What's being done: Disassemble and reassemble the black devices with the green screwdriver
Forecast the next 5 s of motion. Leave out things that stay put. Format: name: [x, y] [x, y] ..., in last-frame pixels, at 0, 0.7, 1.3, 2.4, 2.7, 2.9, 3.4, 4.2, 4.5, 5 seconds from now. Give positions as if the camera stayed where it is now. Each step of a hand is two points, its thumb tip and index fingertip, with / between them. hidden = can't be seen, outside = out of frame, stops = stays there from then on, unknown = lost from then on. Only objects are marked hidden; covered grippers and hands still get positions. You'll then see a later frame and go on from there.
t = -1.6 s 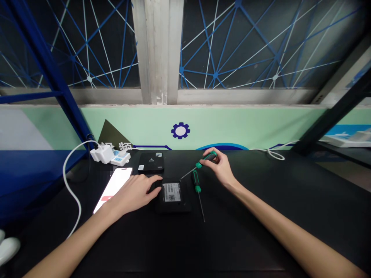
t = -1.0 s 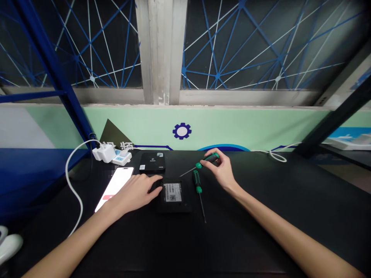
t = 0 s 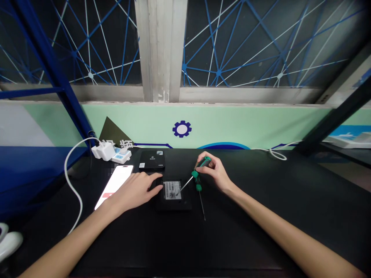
green and black screwdriver: [195, 174] [197, 176] [195, 176] [194, 172] [194, 168] [197, 166] [197, 166] [189, 170] stops
left hand: [161, 185]/[162, 176] [161, 184]/[162, 176] [161, 185]/[162, 176] [167, 195]/[159, 177] [162, 193]/[165, 175] [160, 191]/[166, 176] [159, 191]/[168, 176] [162, 193]/[170, 177] stops
right hand: [195, 168]/[201, 163] [197, 169]/[200, 164] [195, 169]/[200, 165] [195, 166]/[201, 163] [196, 163]/[201, 159] [199, 162]/[205, 157] [197, 164]/[203, 151] [182, 176]/[181, 169] [182, 177]/[185, 179] [183, 177]/[185, 175]

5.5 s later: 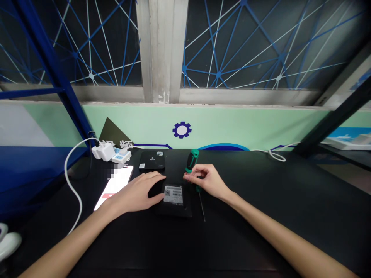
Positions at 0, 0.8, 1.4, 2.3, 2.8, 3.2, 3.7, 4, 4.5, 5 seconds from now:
black device with white label: [174, 197] [174, 197] [174, 197] [174, 198] [174, 197] [174, 197] [174, 197] [174, 198] [174, 206] [172, 198]
green and black screwdriver: [189, 170] [189, 170] [189, 170] [189, 171] [189, 170] [189, 170] [189, 171] [191, 168] [196, 165] [194, 165]
left hand: [163, 194]/[168, 177] [163, 194]/[168, 177] [163, 194]/[168, 177] [163, 194]/[167, 177] [163, 194]/[168, 177] [164, 194]/[167, 178] [165, 191]/[166, 179] [164, 188]/[164, 180] [159, 189]/[149, 193] [158, 188]/[145, 197]
right hand: [183, 179]/[189, 180] [182, 180]/[190, 183] [183, 178]/[183, 179] [183, 179]/[188, 182] [183, 178]/[187, 182] [182, 179]/[185, 178] [183, 178]/[187, 182] [184, 175]/[188, 178] [188, 169]/[190, 172] [187, 171]/[190, 175]

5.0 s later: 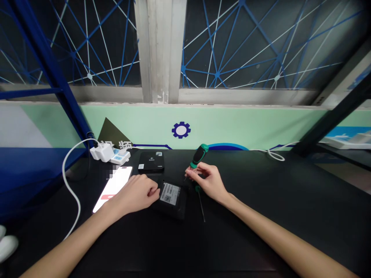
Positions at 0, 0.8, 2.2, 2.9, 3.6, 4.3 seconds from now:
green and black screwdriver: [194, 165] [188, 172] [188, 168] stops
left hand: [157, 188]/[144, 198] [162, 188]/[162, 178] stops
right hand: [186, 171]/[190, 176] [181, 177]/[184, 180] [184, 174]/[185, 179] [184, 174]/[182, 175] stops

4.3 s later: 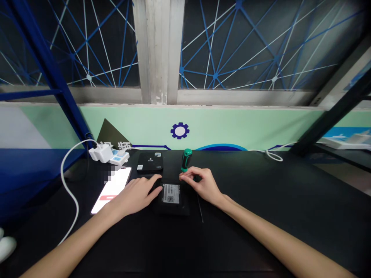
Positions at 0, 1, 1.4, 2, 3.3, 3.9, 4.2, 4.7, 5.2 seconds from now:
green and black screwdriver: [184, 169] [185, 170] [185, 171] [185, 169] [186, 171] [193, 164] [193, 164] [191, 171] [190, 177]
left hand: [161, 187]/[162, 178] [164, 181]/[161, 180] [163, 182]/[160, 181] [163, 182]/[159, 182] [164, 182]/[159, 184] [160, 187]/[148, 191] [158, 186]/[145, 193] [164, 182]/[164, 176] [165, 185]/[164, 177]
right hand: [180, 176]/[181, 178] [181, 177]/[182, 181] [180, 176]/[182, 180] [181, 174]/[180, 179] [181, 176]/[183, 180] [187, 169]/[187, 173] [186, 170]/[186, 176] [185, 176]/[186, 181] [185, 181]/[186, 184]

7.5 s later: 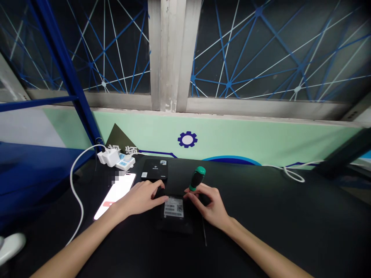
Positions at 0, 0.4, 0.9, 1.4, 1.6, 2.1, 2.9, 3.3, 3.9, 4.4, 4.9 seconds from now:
green and black screwdriver: [192, 188] [191, 188] [190, 187] [190, 186] [189, 186] [189, 188] [191, 188] [191, 189] [191, 188] [190, 188] [200, 182]
right hand: [189, 194]/[186, 196] [187, 193]/[188, 197] [188, 193]/[185, 195] [186, 193]/[186, 195] [187, 194]/[184, 198] [186, 195]/[189, 198] [187, 194]/[186, 198] [185, 194]/[190, 200] [187, 194]/[187, 196] [186, 192]/[189, 197] [193, 188]/[194, 180]

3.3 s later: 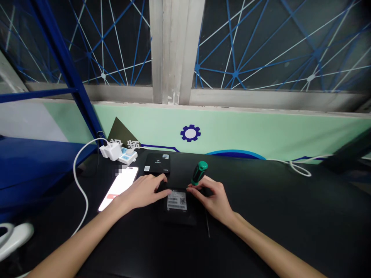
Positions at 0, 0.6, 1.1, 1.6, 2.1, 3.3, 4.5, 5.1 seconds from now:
black device with white label: [178, 204] [178, 205] [178, 204] [178, 204] [177, 204] [177, 204] [178, 202] [177, 189]
green and black screwdriver: [195, 182] [195, 182] [194, 181] [204, 175] [210, 180] [199, 199] [200, 211] [200, 211]
green and black screwdriver: [205, 201] [205, 201] [205, 201] [205, 201] [205, 201] [206, 202] [215, 214] [215, 214]
left hand: [170, 191]/[166, 185] [171, 190]/[166, 185] [170, 189]/[165, 185] [170, 189]/[166, 184] [170, 189]/[167, 185] [169, 189]/[163, 183] [168, 183]/[162, 184] [155, 177]/[156, 182]
right hand: [188, 187]/[193, 193] [191, 187]/[190, 189] [189, 186]/[193, 191] [196, 181]/[198, 174] [212, 166]/[205, 164] [196, 186]/[192, 181] [185, 218]/[185, 185] [183, 203]/[186, 173]

